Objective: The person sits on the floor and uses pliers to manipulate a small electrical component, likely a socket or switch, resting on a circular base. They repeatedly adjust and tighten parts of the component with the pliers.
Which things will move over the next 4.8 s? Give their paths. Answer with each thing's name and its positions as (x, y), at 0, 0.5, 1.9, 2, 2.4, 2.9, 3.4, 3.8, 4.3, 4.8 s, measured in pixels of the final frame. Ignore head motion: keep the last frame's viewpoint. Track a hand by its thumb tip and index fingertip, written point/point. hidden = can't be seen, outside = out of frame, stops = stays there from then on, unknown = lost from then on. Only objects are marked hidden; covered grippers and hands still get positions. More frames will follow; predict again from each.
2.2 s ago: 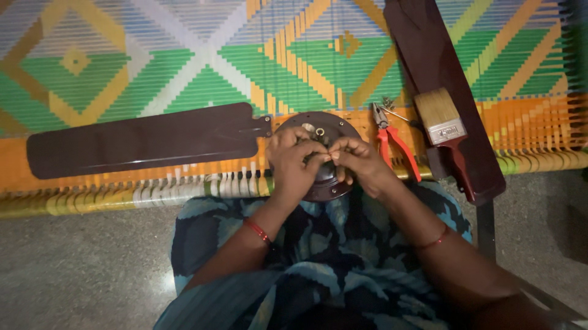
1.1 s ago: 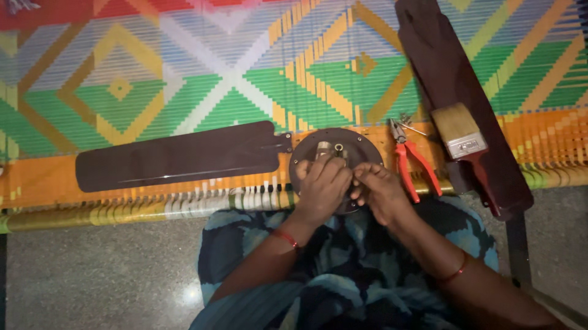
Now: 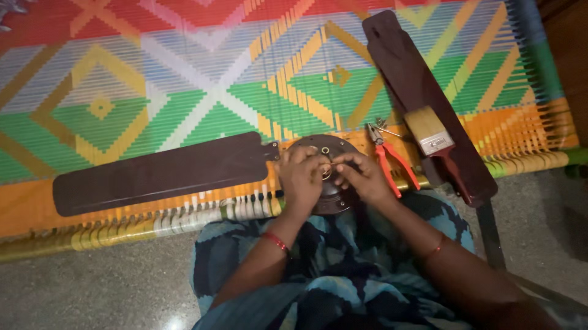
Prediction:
left hand: (324, 165)/(326, 163) (325, 164)/(322, 160) (330, 178)/(328, 172) stops
right hand: (339, 168)/(335, 163) (337, 166)/(331, 163) (335, 177)/(332, 172) (335, 176)/(332, 173) (337, 174)/(331, 170) (333, 179)/(329, 172) (334, 179)/(331, 173) (336, 184)/(333, 177) (334, 182)/(330, 173) (338, 177)/(334, 171)

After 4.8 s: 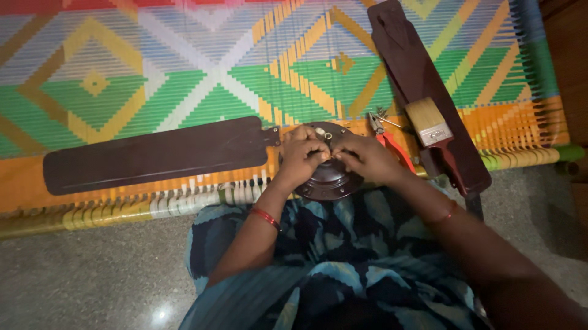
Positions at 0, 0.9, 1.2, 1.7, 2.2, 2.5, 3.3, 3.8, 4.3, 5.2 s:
left hand: (329, 157)/(327, 155) (334, 154)/(332, 150) (329, 155)/(329, 150) (329, 152)/(331, 149) (328, 154)/(331, 151) (330, 151)/(334, 152) (327, 147)/(327, 147) (326, 150)/(328, 150) (327, 147)/(328, 145) (327, 145)/(324, 144)
right hand: (340, 157)/(336, 152) (342, 155)/(339, 157) (340, 161)/(343, 155) (350, 158)/(351, 146) (340, 162)/(340, 152) (344, 164)/(347, 157) (338, 149)/(338, 142) (338, 152)/(340, 146) (350, 141)/(350, 137) (337, 144)/(334, 147)

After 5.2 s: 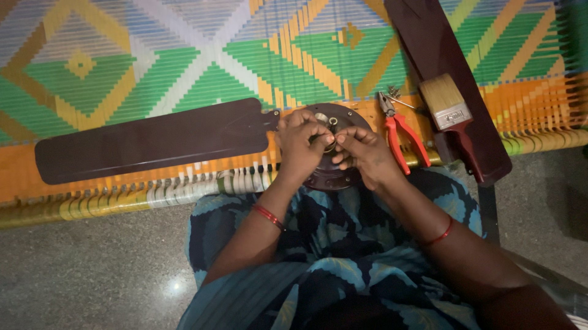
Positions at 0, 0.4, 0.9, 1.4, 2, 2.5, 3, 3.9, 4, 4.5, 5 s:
left hand: (332, 137)/(327, 136) (332, 138)/(329, 137) (328, 141)/(321, 139) (322, 146)/(323, 147) (324, 139)/(326, 146) (324, 141)/(324, 144) (326, 145)/(327, 146) (327, 144)/(323, 141) (325, 144)/(322, 140) (333, 142)/(329, 136) (333, 138)/(330, 133)
right hand: (342, 136)/(339, 139) (342, 133)/(339, 137) (341, 140)/(340, 140) (335, 149)/(336, 142) (339, 145)/(337, 138) (337, 144)/(334, 136) (335, 146)/(333, 138) (334, 144)/(334, 135) (333, 143)/(333, 133) (340, 142)/(337, 143) (341, 140)/(337, 141)

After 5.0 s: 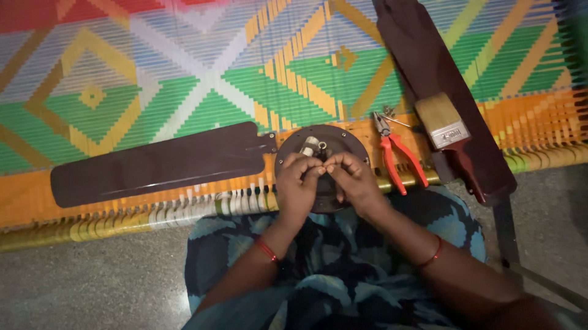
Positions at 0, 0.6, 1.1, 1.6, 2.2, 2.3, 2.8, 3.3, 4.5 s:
red-handled pliers: (390, 143) (390, 143) (390, 143) (390, 143) (389, 145) (386, 145) (373, 185) (350, 196) (342, 191)
small silver capacitor with wires: (310, 147) (312, 146) (313, 147) (312, 145) (312, 148) (309, 149) (299, 148) stops
left hand: (322, 168)/(319, 163) (325, 169)/(322, 165) (324, 168)/(323, 163) (319, 161)/(316, 158) (311, 161)/(307, 157) (308, 159)/(304, 155) (308, 162)/(308, 158) (318, 168)/(316, 165) (322, 167)/(320, 165)
right hand: (332, 168)/(328, 169) (335, 164)/(330, 167) (332, 166)/(330, 165) (387, 158)/(389, 143) (380, 168)/(398, 155) (379, 162)/(400, 154) (394, 203)/(388, 191) (367, 212)/(360, 192) (358, 198)/(349, 189)

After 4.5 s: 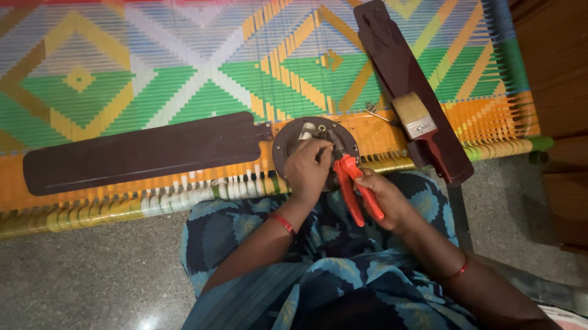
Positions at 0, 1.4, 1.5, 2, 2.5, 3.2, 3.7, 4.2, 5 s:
right hand: (358, 179)/(347, 174) (362, 181)/(353, 176) (363, 181)/(353, 177) (359, 185)/(350, 174) (359, 182)/(351, 175) (361, 185)/(351, 176) (358, 183)/(350, 181) (347, 188)/(347, 173) (340, 194)/(339, 170)

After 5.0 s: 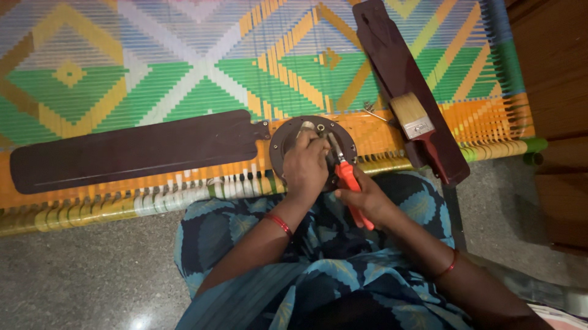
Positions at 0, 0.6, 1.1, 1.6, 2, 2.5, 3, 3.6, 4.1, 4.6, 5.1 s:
right hand: (338, 195)/(336, 171) (352, 175)/(336, 174) (343, 180)/(337, 178) (342, 184)/(337, 183) (339, 186)/(339, 168) (347, 178)/(334, 182) (346, 186)/(338, 173) (353, 181)/(341, 179) (348, 181)/(342, 183) stops

